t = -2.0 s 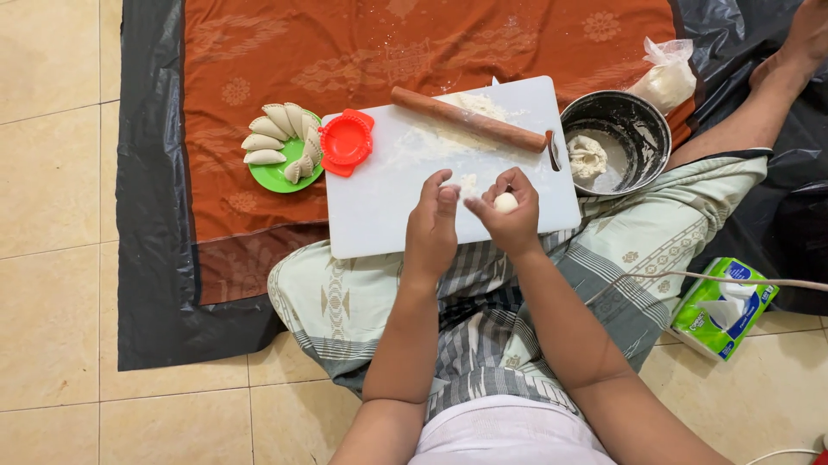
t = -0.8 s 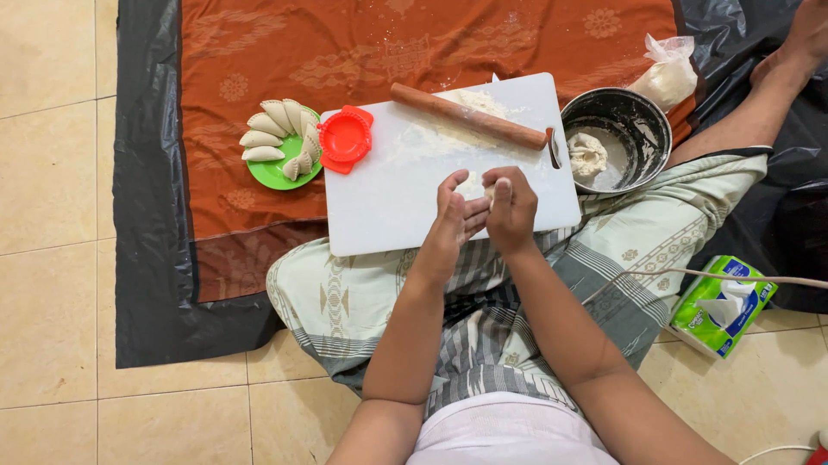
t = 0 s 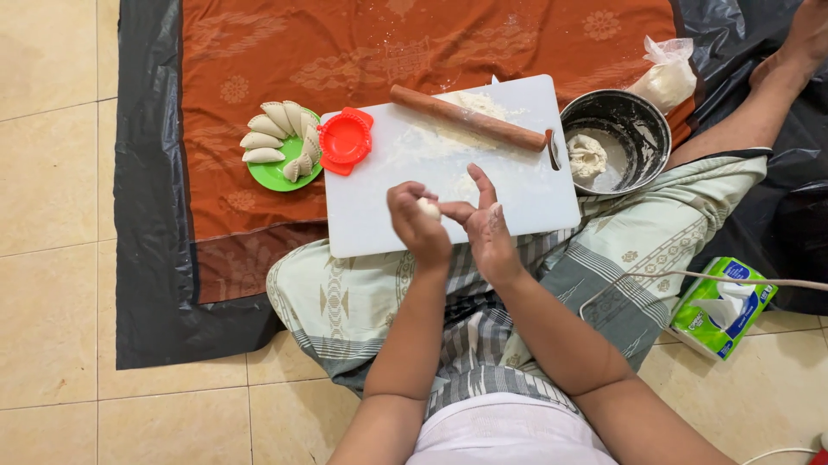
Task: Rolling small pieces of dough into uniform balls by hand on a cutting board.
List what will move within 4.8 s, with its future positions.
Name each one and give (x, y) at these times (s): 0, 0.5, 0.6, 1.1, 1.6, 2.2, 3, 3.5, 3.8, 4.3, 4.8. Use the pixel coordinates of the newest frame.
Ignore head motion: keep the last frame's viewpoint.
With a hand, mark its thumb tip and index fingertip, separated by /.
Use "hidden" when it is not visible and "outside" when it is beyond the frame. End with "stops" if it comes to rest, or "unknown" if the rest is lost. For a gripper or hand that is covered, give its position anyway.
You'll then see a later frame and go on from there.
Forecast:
small white dough ball: (428, 209) (457, 215) (467, 214) (497, 204) (426, 207) (484, 196) (422, 209) (474, 204) (500, 202) (429, 200) (461, 203)
left hand: (397, 195)/(422, 187) (436, 184)/(439, 175) (426, 183)/(440, 170) (444, 184)/(449, 175) (404, 186)/(423, 198) (461, 188)/(463, 171) (390, 196)/(418, 192) (449, 185)/(451, 167) (441, 186)/(448, 171) (410, 186)/(420, 171) (446, 178)/(445, 179)
right hand: (503, 206)/(473, 167) (470, 219)/(444, 198) (476, 208)/(453, 200) (481, 186)/(482, 203) (473, 212)/(452, 202) (468, 187)/(472, 191) (477, 213)/(447, 186) (476, 197)/(463, 199) (467, 196)/(492, 204) (481, 199)/(461, 168) (462, 209)/(442, 200)

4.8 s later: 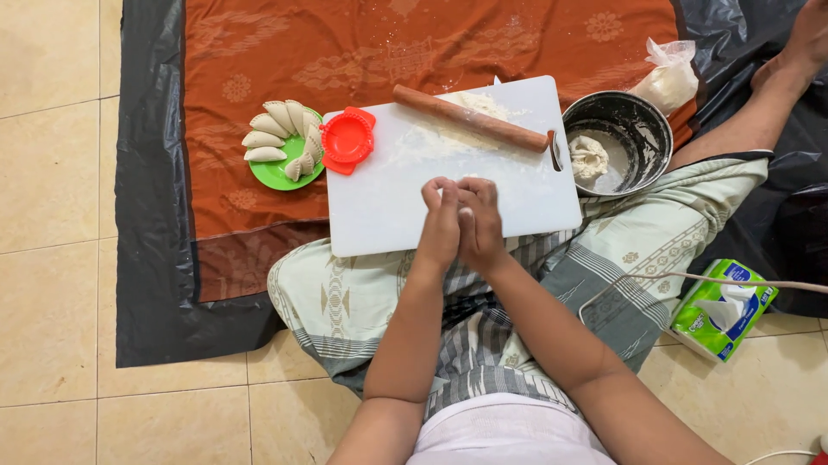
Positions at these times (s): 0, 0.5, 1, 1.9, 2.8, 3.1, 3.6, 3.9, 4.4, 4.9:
small white dough ball: (462, 203) (492, 207) (417, 204) (493, 208) (447, 209) (471, 199) (484, 202) (487, 204) (493, 208) (498, 211)
left hand: (447, 179)/(446, 180) (446, 186)/(448, 184) (391, 192)/(416, 184) (440, 185)/(447, 183) (423, 184)/(442, 184) (453, 183)/(453, 168) (465, 191)/(460, 169) (413, 188)/(424, 185) (446, 188)/(445, 179) (440, 189)/(455, 185)
right hand: (463, 210)/(443, 201) (461, 204)/(489, 185) (474, 219)/(453, 178) (463, 201)/(489, 193) (475, 220)/(450, 184) (473, 195)/(462, 197) (511, 179)/(483, 171) (473, 220)/(450, 176) (468, 209)/(451, 204) (473, 204)/(494, 187)

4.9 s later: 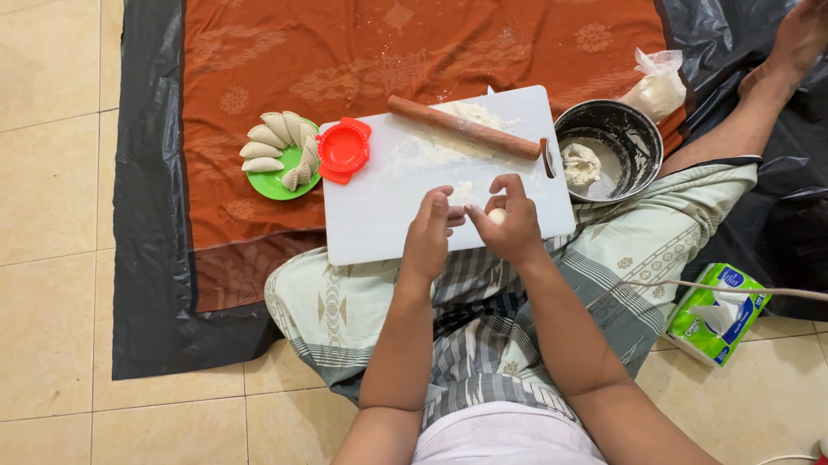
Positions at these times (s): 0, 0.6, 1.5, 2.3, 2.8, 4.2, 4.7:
small white dough ball: (497, 216) (498, 212) (499, 206) (457, 220) (498, 209) (495, 214) (490, 214)
left hand: (440, 193)/(455, 189) (416, 183)/(431, 202) (465, 194)/(443, 177) (441, 191)/(452, 194) (461, 192)/(455, 186) (463, 198)/(467, 197) (444, 195)/(442, 175)
right hand: (472, 209)/(493, 192) (455, 216)/(446, 189) (469, 198)/(496, 188) (485, 233)/(458, 194) (471, 200)/(502, 191) (465, 207)/(485, 207) (487, 210)/(470, 182)

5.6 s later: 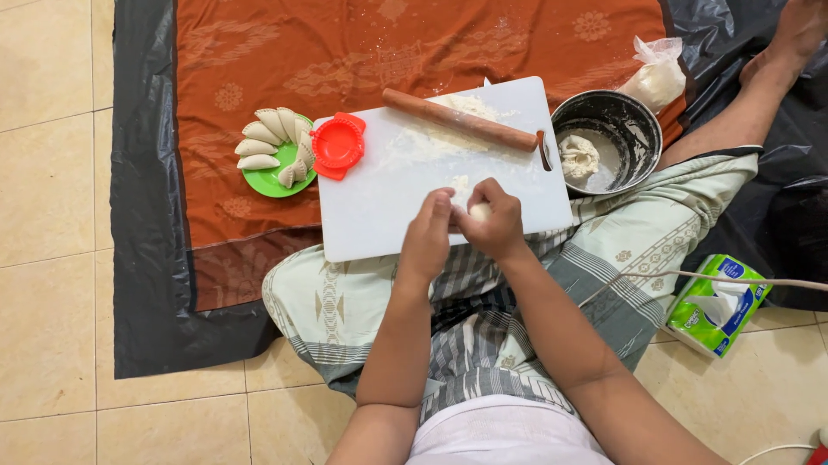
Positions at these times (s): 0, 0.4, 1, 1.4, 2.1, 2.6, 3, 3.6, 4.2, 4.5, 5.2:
small white dough ball: (480, 212) (468, 199) (480, 208) (487, 212) (417, 218) (477, 212) (496, 213) (437, 224) (479, 212) (494, 221) (422, 224)
left hand: (444, 191)/(456, 189) (454, 195)/(445, 167) (414, 190)/(441, 185) (437, 195)/(448, 189) (385, 201)/(414, 195) (421, 185)/(444, 175) (441, 191)/(456, 184) (399, 203)/(439, 195) (437, 201)/(439, 175) (443, 202)/(448, 191) (390, 203)/(425, 208)
right hand: (450, 207)/(474, 208) (483, 199)/(472, 175) (455, 219)/(436, 208) (456, 210)/(487, 188) (470, 217)/(452, 194) (471, 213)/(466, 200) (463, 215)/(495, 200) (493, 215)/(468, 203) (480, 210)/(466, 201) (458, 221)/(489, 203) (487, 227)/(446, 197)

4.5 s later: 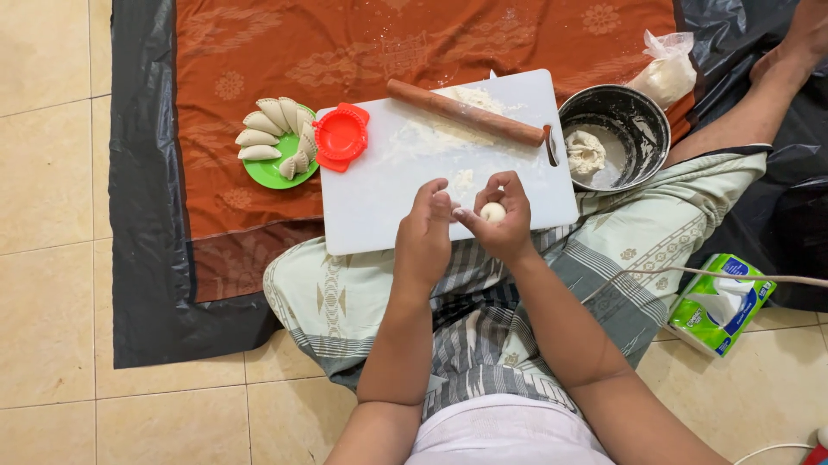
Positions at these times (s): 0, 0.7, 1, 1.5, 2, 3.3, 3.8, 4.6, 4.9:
small white dough ball: (493, 212) (420, 214) (444, 210) (482, 210) (420, 199) (486, 200) (419, 217) (489, 204) (476, 206)
left hand: (442, 192)/(447, 181) (387, 193)/(424, 198) (412, 185)/(440, 187) (440, 185)/(450, 191) (426, 190)/(428, 180) (455, 195)/(458, 173) (405, 189)/(424, 214) (457, 189)/(442, 172) (422, 184)/(417, 167)
right hand: (457, 211)/(488, 193) (486, 218)/(445, 188) (459, 243)/(441, 192) (451, 210)/(471, 214) (483, 211)/(453, 171) (494, 171)/(483, 166) (453, 225)/(438, 196) (460, 196)/(475, 212) (476, 221)/(451, 170)

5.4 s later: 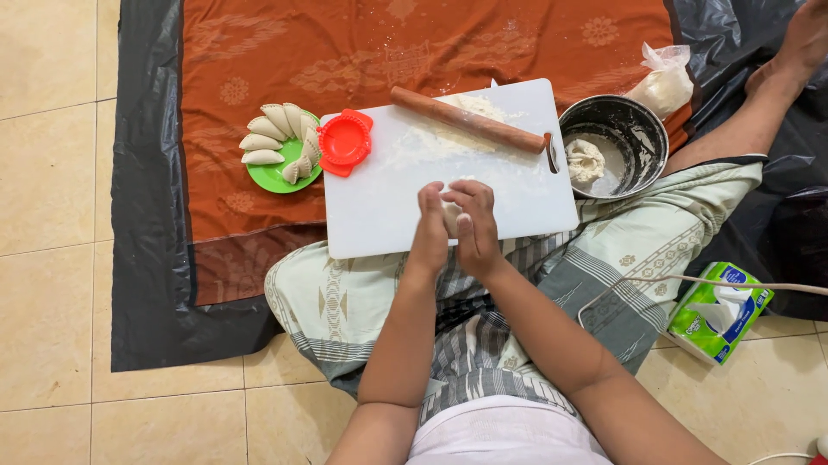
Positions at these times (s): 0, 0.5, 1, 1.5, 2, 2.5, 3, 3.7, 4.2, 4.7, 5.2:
small white dough ball: (452, 217) (489, 210) (420, 212) (451, 210) (482, 208) (408, 212) (469, 201) (455, 208) (446, 214) (488, 209) (409, 219)
left hand: (426, 189)/(440, 184) (430, 190)/(446, 183) (396, 191)/(421, 206) (432, 187)/(439, 182) (448, 188)/(448, 174) (423, 189)/(427, 219) (463, 189)/(454, 183) (420, 189)/(432, 207) (433, 189)/(439, 187) (450, 194)/(450, 189) (381, 200)/(410, 205)
right hand: (464, 218)/(441, 194) (458, 207)/(482, 206) (454, 213)/(444, 200) (469, 202)/(461, 209) (501, 178)/(491, 178) (473, 208)/(450, 202) (464, 198)/(462, 198) (463, 206)/(444, 190) (451, 213)/(438, 206) (467, 192)/(477, 203) (446, 225)/(432, 211)

